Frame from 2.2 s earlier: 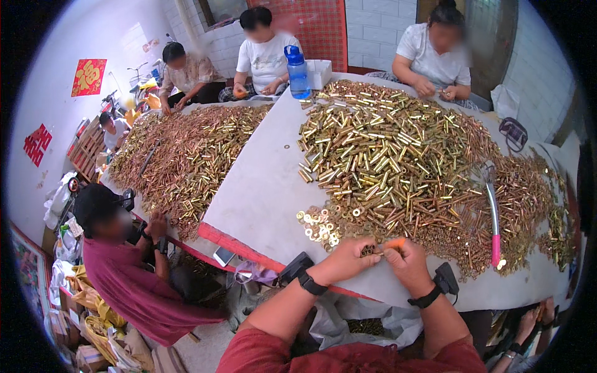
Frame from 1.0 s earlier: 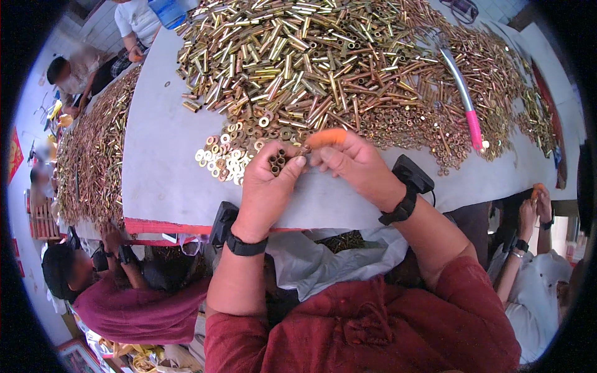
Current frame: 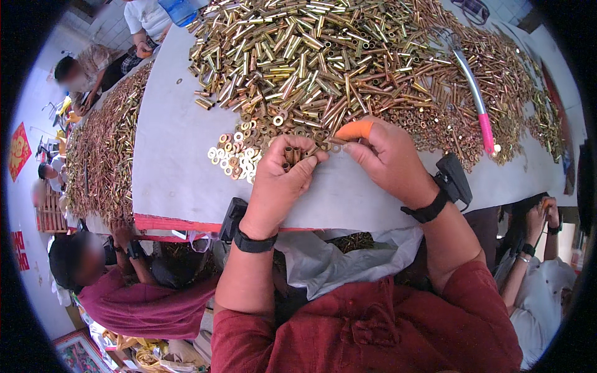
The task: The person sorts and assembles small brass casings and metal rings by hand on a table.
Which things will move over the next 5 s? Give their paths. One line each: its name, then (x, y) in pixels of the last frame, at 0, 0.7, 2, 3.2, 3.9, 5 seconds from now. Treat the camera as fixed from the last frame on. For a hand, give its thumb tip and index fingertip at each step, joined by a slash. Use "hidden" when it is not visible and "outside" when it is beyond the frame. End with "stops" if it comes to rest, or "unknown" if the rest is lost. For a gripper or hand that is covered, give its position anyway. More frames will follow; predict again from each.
brass sleeve anchor bolt: (340, 142) (319, 169) (319, 155) (347, 216) (357, 256) (347, 257)
left hand: (314, 159)/(311, 148) (284, 141)/(285, 137) (308, 148)/(310, 146) (347, 226)/(344, 218) (357, 267)/(354, 261) (345, 262)/(344, 255)
right hand: (351, 147)/(349, 134) (332, 176)/(326, 164) (329, 162)/(330, 148) (359, 220)/(355, 206) (367, 259)/(369, 248) (357, 266)/(359, 250)

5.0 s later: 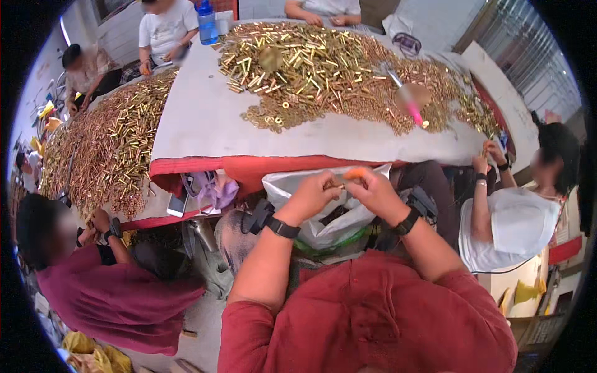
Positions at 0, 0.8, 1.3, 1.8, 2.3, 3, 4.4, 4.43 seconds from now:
bunch of brass sleeves: hidden (289, 133) (289, 137) (290, 136) (291, 137) (304, 151) (311, 158) (310, 158)
brass sleeve anchor bolt: (340, 186) (302, 131) (303, 134) (304, 133) (305, 134) (319, 150) (324, 158) (324, 157)
flat metal washer: hidden hidden (327, 127) (321, 128) (321, 128) (323, 149) (327, 158) (327, 157)
left hand: (338, 193)/(336, 190) (302, 136)/(300, 135) (302, 139)/(300, 139) (303, 137)/(301, 138) (304, 139)/(301, 139) (316, 155)/(313, 153) (324, 162)/(320, 160) (325, 162)/(320, 160)
right hand: (349, 186)/(348, 177) (323, 126)/(323, 117) (330, 134)/(332, 126) (329, 125)/(329, 122) (327, 133)/(326, 127) (329, 148)/(325, 145) (330, 157)/(331, 151) (331, 157)/(331, 151)

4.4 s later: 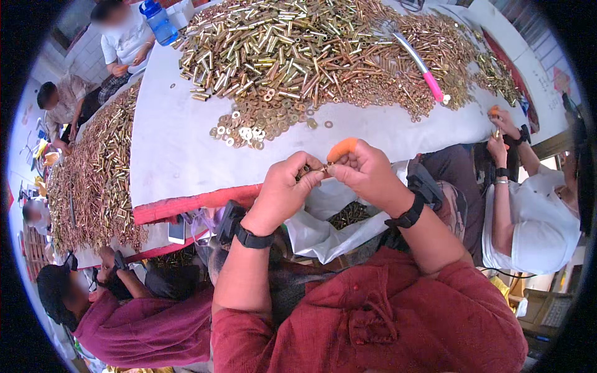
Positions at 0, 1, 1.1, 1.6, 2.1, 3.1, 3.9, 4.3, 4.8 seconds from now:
bunch of brass sleeves: (303, 173) (309, 175) (309, 177) (309, 179) (311, 175) (309, 174) (302, 168) (304, 169) (321, 189)
left hand: (323, 176)/(318, 172) (325, 179)/(322, 177) (325, 179)/(321, 176) (325, 183)/(322, 181) (328, 179)/(322, 174) (326, 178)/(321, 174) (318, 169)/(314, 166) (319, 168)/(315, 165) (329, 188)/(330, 181)
right hand: (330, 170)/(330, 159) (339, 176)/(336, 165) (340, 176)/(336, 167) (338, 179)/(338, 170) (337, 177)/(337, 167) (338, 173)/(340, 165) (346, 157)/(336, 161) (344, 156)/(333, 154) (335, 134)/(329, 124)

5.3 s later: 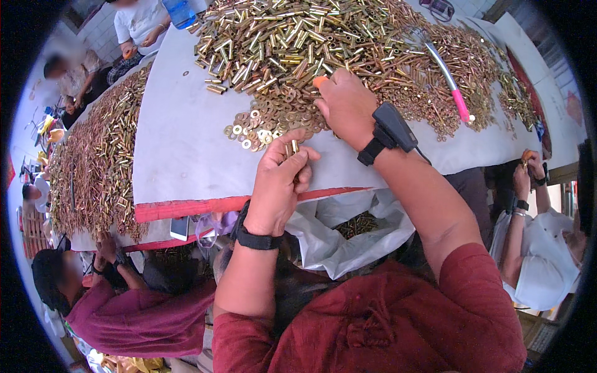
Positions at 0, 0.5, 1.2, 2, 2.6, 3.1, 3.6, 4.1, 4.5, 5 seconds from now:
bunch of brass sleeves: (293, 149) (291, 143) (289, 153) (284, 147) (302, 159) (290, 156) (294, 157) (315, 172) (301, 158) (321, 153)
brass sleeve anchor bolt: hidden hidden hidden (337, 134) (328, 163) (306, 159) (308, 151) (334, 166) (339, 167) (346, 168)
left hand: (305, 152)/(306, 134) (304, 141)/(303, 128) (276, 135)/(286, 136) (284, 140)/(291, 129) (314, 155)/(320, 146) (303, 149)/(308, 145) (308, 152)/(312, 149) (327, 174)/(327, 169) (318, 162)/(317, 155) (332, 157)/(331, 151)
right hand: (322, 102)/(324, 88) (324, 104)/(332, 97) (348, 114)/(342, 102) (343, 141)/(339, 128) (340, 181)/(339, 149) (367, 153)/(366, 136) (356, 143)/(360, 134) (338, 173)/(335, 160) (387, 116)/(389, 105) (383, 117)/(384, 109)

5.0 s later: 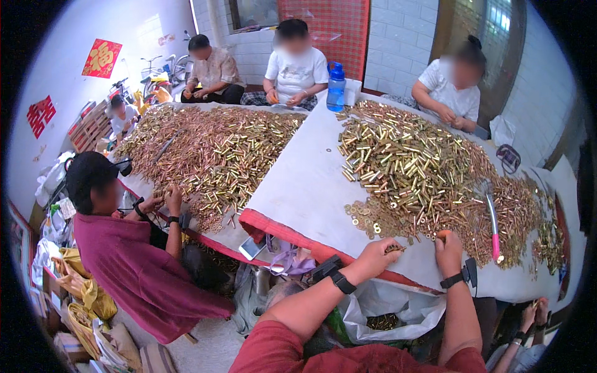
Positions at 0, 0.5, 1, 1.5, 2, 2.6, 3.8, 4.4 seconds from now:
bunch of brass sleeves: (393, 249) (398, 262) (403, 270) (395, 261) (393, 258) (391, 268) (378, 242) (381, 268)
brass sleeve anchor bolt: (405, 263) (408, 265) (414, 273) (406, 263) (405, 258) (413, 276) hidden hidden
brass sleeve anchor bolt: hidden hidden hidden hidden hidden hidden (407, 247) (394, 272)
left hand: (399, 253)/(399, 250) (404, 268)/(403, 262) (407, 277)/(407, 271) (403, 267)/(403, 263) (402, 262)/(403, 260) (398, 271)/(399, 269) (390, 246)/(394, 238) (385, 270)/(393, 264)
right hand: (438, 241)/(441, 236) (413, 268)/(414, 261) (417, 270)/(419, 269) (415, 265)/(415, 261) (423, 259)/(413, 262) (417, 252)/(416, 249) (406, 255)/(408, 251) (402, 280)/(407, 280)

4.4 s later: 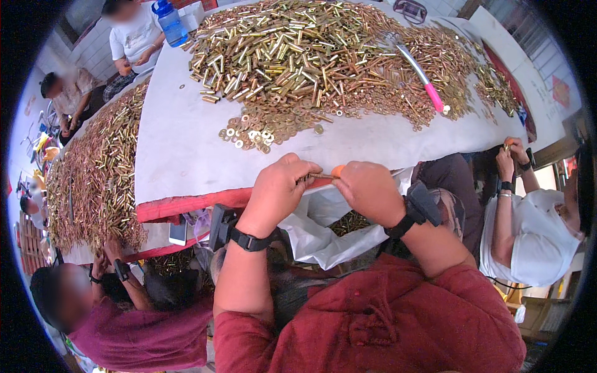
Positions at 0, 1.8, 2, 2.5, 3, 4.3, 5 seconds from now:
bunch of brass sleeves: (302, 179) hidden (301, 159) (302, 165) (288, 153) (323, 151) hidden
brass sleeve anchor bolt: (322, 175) (320, 151) (315, 154) (318, 160) hidden hidden hidden
brass sleeve anchor bolt: hidden hidden hidden hidden hidden (335, 148) (346, 155)
left hand: (309, 179)/(314, 167) (320, 159)/(319, 159) (314, 161)/(314, 161) (318, 166)/(320, 167) (302, 151)/(303, 152) (330, 155)/(324, 152) (342, 163)/(335, 159)
right hand: (338, 180)/(343, 176) (328, 153)/(324, 147) (323, 151)/(317, 145) (327, 157)/(320, 150) (331, 121)/(334, 110) (342, 142)/(336, 139) (357, 155)/(352, 146)

